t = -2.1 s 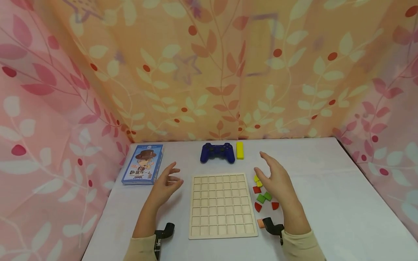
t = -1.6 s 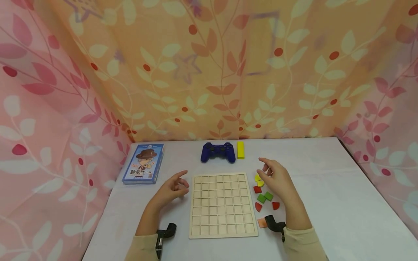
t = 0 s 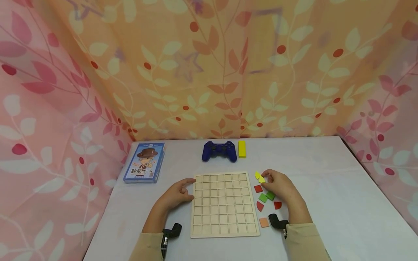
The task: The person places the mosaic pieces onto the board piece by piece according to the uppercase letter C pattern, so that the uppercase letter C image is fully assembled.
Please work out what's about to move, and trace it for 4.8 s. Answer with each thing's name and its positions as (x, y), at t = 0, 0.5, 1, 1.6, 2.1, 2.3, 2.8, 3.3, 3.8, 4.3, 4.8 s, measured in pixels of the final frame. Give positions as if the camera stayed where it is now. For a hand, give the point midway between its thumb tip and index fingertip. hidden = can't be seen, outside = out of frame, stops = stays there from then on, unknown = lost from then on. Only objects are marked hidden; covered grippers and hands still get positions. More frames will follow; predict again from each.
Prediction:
yellow quarter-circle mosaic piece: (262, 180) (262, 179) (264, 173) (257, 171) (244, 173) (239, 175) (230, 180) (231, 184) stops
right hand: (262, 182) (261, 182) (263, 175) (255, 174) (242, 176) (236, 177) (228, 182) (229, 186) (229, 187) (227, 186) (234, 179)

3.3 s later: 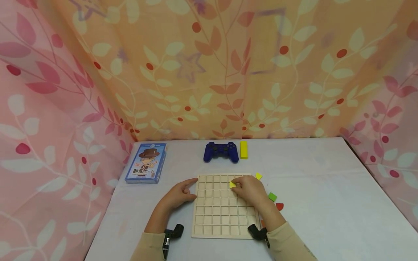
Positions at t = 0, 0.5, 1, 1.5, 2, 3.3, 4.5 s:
red square mosaic piece: (260, 190) (260, 190) (260, 190) (260, 190) (260, 190) (260, 190) (262, 175)
right hand: (230, 186) (231, 188) (228, 187) (236, 180) (250, 174) (263, 191) (265, 177)

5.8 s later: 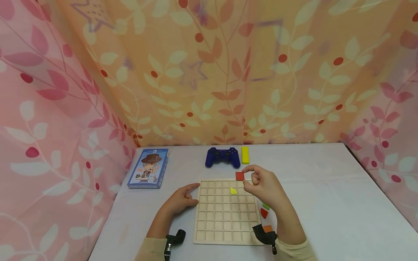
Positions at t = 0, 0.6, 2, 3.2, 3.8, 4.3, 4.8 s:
red square mosaic piece: (240, 176) (227, 179) (226, 191) stops
right hand: (242, 179) (229, 182) (228, 193) (241, 173) (262, 177) (259, 182) (261, 182)

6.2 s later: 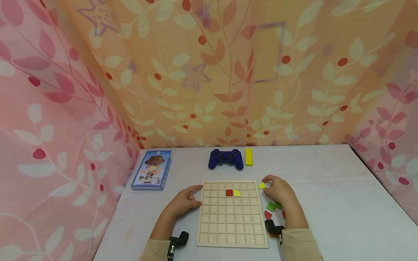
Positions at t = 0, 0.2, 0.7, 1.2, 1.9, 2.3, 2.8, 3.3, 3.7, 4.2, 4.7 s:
yellow quarter-circle mosaic piece: (262, 186) (262, 186) (259, 178) (252, 174) (231, 177) (221, 184) (221, 191) stops
right hand: (265, 188) (265, 188) (262, 180) (254, 176) (233, 179) (223, 185) (223, 193) (222, 195) (222, 194) (223, 185) (235, 181)

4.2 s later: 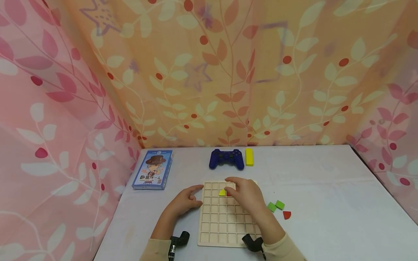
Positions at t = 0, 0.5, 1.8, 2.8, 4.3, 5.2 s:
green square mosaic piece: (280, 205) (280, 205) (280, 205) (280, 198) (248, 184) (224, 190)
right hand: (224, 185) (236, 181) (281, 197) (282, 203) (250, 186) (226, 192)

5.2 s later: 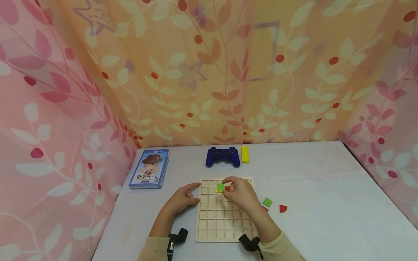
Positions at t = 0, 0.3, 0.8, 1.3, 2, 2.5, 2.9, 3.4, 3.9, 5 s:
green square mosaic piece: (221, 187) (219, 192) (219, 197) stops
right hand: (222, 189) (220, 194) (221, 199) (219, 199) (214, 198) (219, 195) (219, 195) (225, 185) (239, 178) (269, 203)

